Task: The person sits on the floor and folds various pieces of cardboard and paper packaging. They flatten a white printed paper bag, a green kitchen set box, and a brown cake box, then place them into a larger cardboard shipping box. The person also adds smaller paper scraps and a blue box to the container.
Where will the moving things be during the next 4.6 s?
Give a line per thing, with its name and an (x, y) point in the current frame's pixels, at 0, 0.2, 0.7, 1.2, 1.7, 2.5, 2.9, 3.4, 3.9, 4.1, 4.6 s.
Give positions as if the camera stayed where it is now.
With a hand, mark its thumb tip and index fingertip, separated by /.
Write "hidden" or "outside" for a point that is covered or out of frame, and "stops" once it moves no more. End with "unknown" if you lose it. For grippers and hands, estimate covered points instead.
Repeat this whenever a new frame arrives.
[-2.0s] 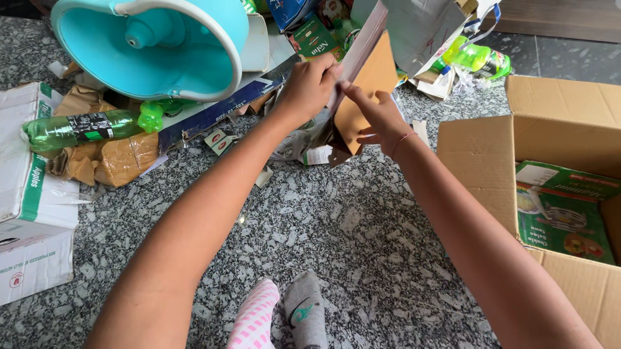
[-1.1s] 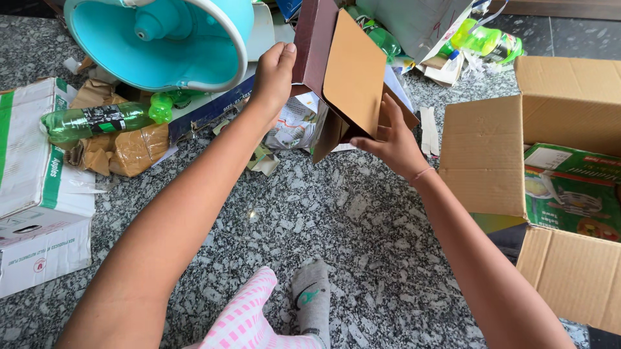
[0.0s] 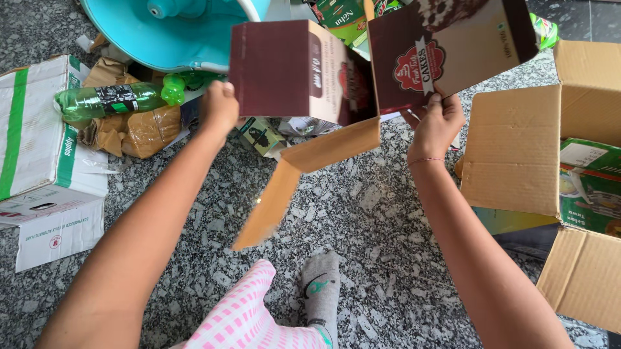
brown printed cake box: (364, 85) (361, 79) (349, 100) (342, 138) (343, 134) (366, 158) (359, 171) (362, 213) (359, 210) stops
left hand: (228, 85)/(230, 95) (186, 78)/(190, 88) (156, 112)/(158, 117) (202, 160)/(177, 141) (291, 180)/(288, 144) (314, 223)/(307, 186) (329, 247)/(336, 211) (332, 226)/(327, 222) (333, 212)/(339, 189) (349, 224)/(345, 194) (352, 226)/(345, 195)
right hand: (437, 94)/(431, 85) (448, 92)/(443, 83) (425, 133)/(423, 126) (398, 138)/(396, 142) (403, 145)/(396, 146) (393, 190)/(394, 194) (386, 209)/(387, 215) (402, 191)/(399, 191) (367, 213)/(371, 192) (364, 208)/(372, 193) (393, 141)/(384, 145)

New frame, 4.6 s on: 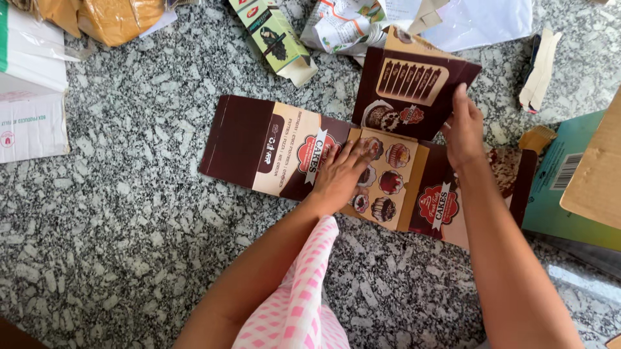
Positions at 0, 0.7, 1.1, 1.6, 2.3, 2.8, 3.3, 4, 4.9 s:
brown printed cake box: (382, 174) (380, 179) (385, 178) (382, 181) (359, 176) (353, 173) (345, 165) (321, 164) (313, 167)
left hand: (369, 192)/(370, 152) (332, 166)/(344, 152) (385, 220)/(402, 170) (382, 223)/(399, 171) (381, 223)/(398, 171) (378, 223)/(396, 174) (386, 212)/(393, 173) (305, 181)/(298, 144) (381, 184)/(384, 158)
right hand: (459, 91)/(441, 93) (428, 204)/(400, 181) (421, 211)/(401, 180) (496, 199)/(537, 195) (438, 196)/(437, 190) (437, 180)/(436, 173) (439, 195)/(426, 175) (357, 188)/(397, 164) (395, 176)/(408, 166)

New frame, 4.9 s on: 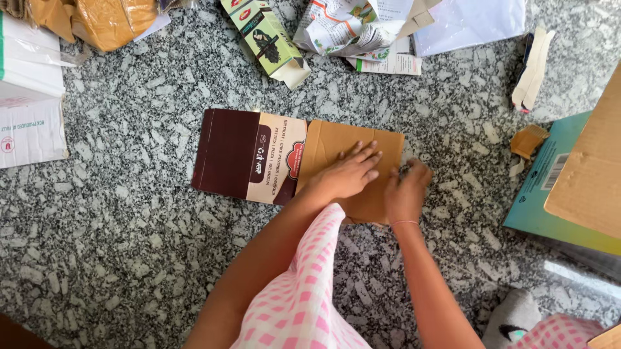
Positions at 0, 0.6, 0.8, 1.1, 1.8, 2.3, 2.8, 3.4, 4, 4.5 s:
brown printed cake box: (309, 163) (307, 162) (310, 161) (308, 154) (313, 152) (336, 148) (371, 148) (380, 160) (377, 155) (393, 168)
left hand: (376, 179)/(380, 153) (363, 199)/(381, 147) (367, 192)/(382, 142) (366, 171)/(373, 133) (296, 178)/(294, 176) (334, 182)/(325, 176) (348, 192)/(318, 169) (371, 216)/(359, 161) (371, 220)/(352, 158) (373, 168)/(352, 121)
right hand: (390, 171)/(403, 161) (395, 154)/(400, 159) (397, 150)/(405, 151) (372, 164)/(377, 123) (355, 169)/(352, 128) (352, 170)/(350, 130) (358, 171)/(363, 142) (431, 162)/(442, 149) (344, 164)/(396, 132) (432, 175)/(429, 147)

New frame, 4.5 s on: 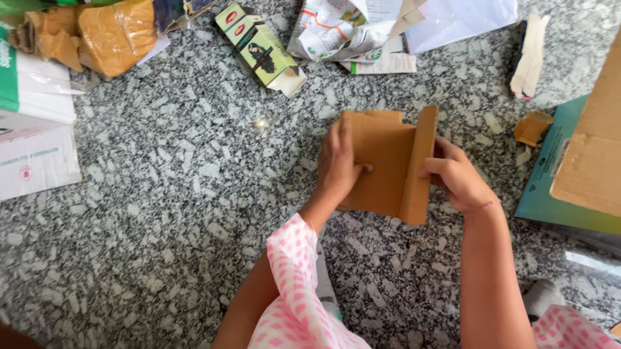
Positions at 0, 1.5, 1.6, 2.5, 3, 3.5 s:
brown printed cake box: (386, 165) (376, 113) (392, 124) (381, 131) (380, 146) (380, 141)
left hand: (368, 167)/(342, 123) (337, 161)/(339, 160) (342, 171)/(345, 170) (317, 133)/(315, 151) (324, 144)/(317, 156) (328, 141)/(322, 158)
right hand: (423, 168)/(420, 142) (434, 145)/(464, 146) (405, 155)/(415, 156) (387, 152)/(394, 158) (398, 158)/(413, 164) (364, 162)/(396, 111)

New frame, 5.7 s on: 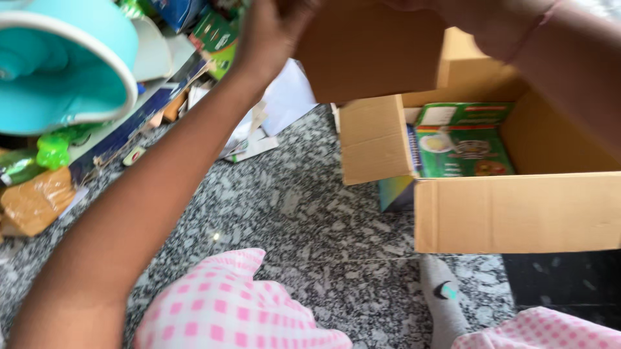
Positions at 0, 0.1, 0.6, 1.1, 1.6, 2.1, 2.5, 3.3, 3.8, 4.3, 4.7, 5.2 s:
brown printed cake box: (374, 50) (436, 39) (459, 112) (422, 146) (414, 162) (415, 166) (419, 172) (421, 161) stops
bundle of crumpled printed pages: (238, 131) (238, 131) (238, 131) (238, 131) (238, 131) (238, 131) (238, 131) (238, 131) (238, 131) (238, 131) (221, 145) (237, 156)
right hand: (389, 8)/(397, 1) (447, 2)/outside (453, 108)/(488, 85) (422, 148)/(436, 142) (414, 167)/(418, 115) (413, 209)/(400, 173) (405, 201)/(391, 183) (410, 112)/(416, 116) (317, 66)/(304, 10) (232, 149)/(215, 107) (252, 177)/(248, 144) (263, 151)/(268, 162)

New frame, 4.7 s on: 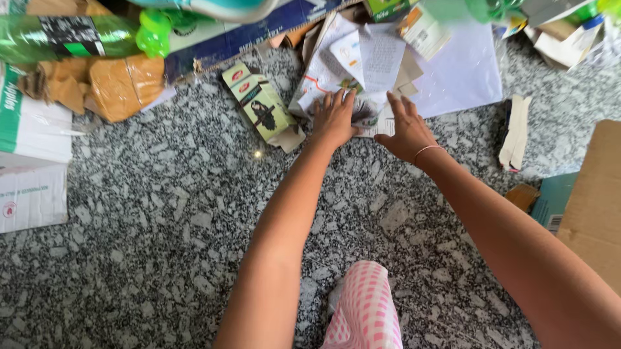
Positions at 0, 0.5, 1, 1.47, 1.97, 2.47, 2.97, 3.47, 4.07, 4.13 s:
bundle of crumpled printed pages: (347, 76) (364, 101) (367, 135) (354, 121) (430, 86) outside outside outside outside outside
left hand: (359, 130)/(352, 88) (350, 135)/(343, 126) (376, 169)/(370, 175) (359, 138)/(315, 111) (414, 115)/(403, 64) outside outside outside outside outside
right hand: (376, 142)/(392, 93) (409, 114)/(399, 128) (386, 152)/(393, 149) (379, 145)/(383, 120) (428, 119)/(457, 84) outside outside outside outside outside

